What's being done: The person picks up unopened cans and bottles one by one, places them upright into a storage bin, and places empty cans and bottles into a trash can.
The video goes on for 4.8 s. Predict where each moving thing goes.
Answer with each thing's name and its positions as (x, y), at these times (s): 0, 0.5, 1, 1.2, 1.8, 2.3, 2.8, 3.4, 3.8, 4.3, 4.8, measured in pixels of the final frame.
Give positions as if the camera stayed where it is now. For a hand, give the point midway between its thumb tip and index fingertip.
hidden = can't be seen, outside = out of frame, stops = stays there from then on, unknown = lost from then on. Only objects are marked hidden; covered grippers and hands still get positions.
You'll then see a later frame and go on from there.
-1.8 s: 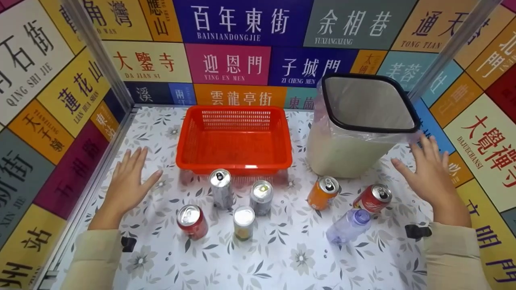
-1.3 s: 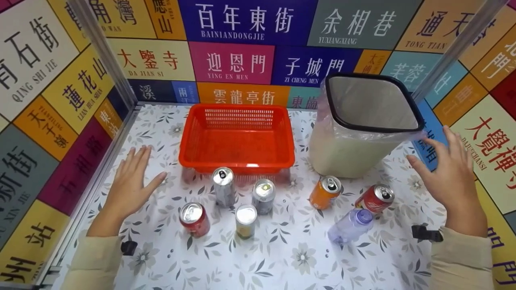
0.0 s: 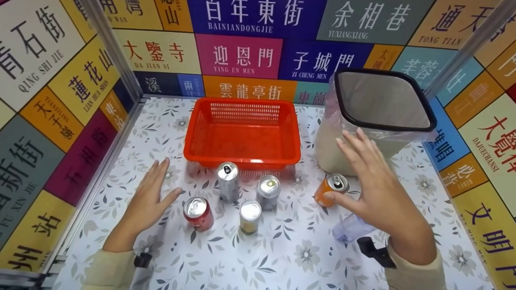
red soda can: (198, 214) (198, 214) (198, 214) (198, 214) (198, 213) (196, 212) (197, 211) (196, 204) (191, 194) (180, 165) (184, 132)
left hand: (180, 170) (184, 178) (192, 192) (195, 197) (208, 201) (211, 206) (214, 207) (211, 199) (205, 186) (196, 156) (196, 121)
right hand: (335, 166) (298, 173) (285, 164) (286, 161) (281, 156) (275, 160) (276, 160) stops

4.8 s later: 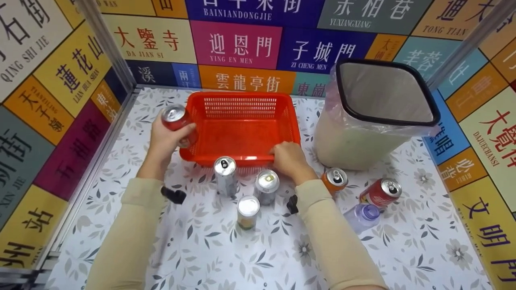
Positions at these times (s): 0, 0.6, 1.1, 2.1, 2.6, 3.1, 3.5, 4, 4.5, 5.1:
red soda can: (179, 125) (184, 109) (197, 105) (209, 112) (211, 116) (212, 115) stops
left hand: (192, 113) (194, 97) (208, 93) (219, 105) stops

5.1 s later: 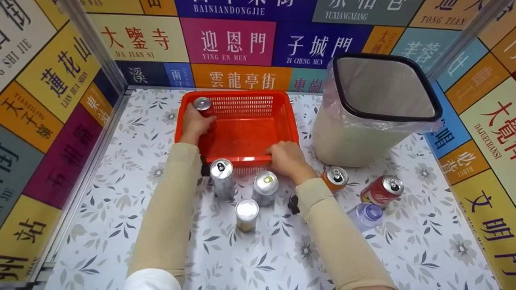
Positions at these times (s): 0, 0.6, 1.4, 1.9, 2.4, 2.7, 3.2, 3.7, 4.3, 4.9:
left hand: (210, 108) (208, 114) (199, 134) (195, 155) (199, 172) (215, 177) (228, 175) (235, 170) (234, 171) (229, 173)

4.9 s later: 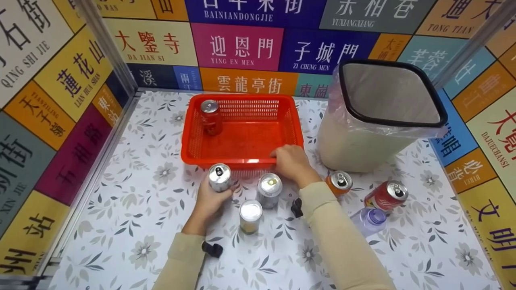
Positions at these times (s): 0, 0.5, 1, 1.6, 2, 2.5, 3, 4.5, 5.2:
tall silver can: (219, 180) (222, 181) (214, 172) (206, 144) (201, 117) (196, 104) (202, 109) (204, 118) (206, 118)
left hand: (234, 175) (234, 176) (228, 168) (225, 139) (217, 107) (208, 94) (213, 98) (214, 107) (215, 106)

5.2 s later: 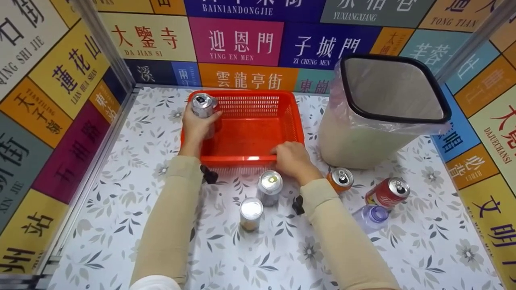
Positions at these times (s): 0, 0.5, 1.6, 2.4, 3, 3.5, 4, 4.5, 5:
tall silver can: (205, 114) (205, 116) (208, 124) stops
left hand: (214, 103) (214, 104) (218, 105) (216, 98) (208, 100) (229, 123) (237, 144) (250, 182) (260, 203)

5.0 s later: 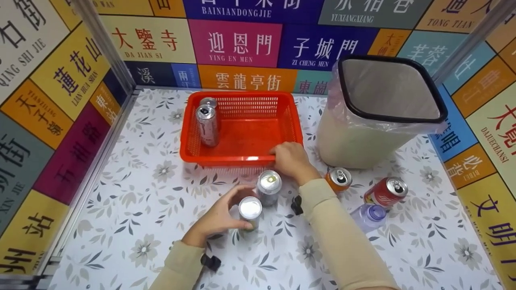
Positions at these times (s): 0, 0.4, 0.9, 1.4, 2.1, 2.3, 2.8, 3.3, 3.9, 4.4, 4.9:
slim yellow can: (249, 214) (250, 213) (250, 213) (249, 213) (239, 206) (235, 200) (212, 174) (193, 147) (188, 129) (193, 128) (194, 130)
left hand: (259, 203) (267, 211) (267, 213) (267, 213) (259, 206) (254, 199) (233, 168) (212, 135) (200, 113) stops

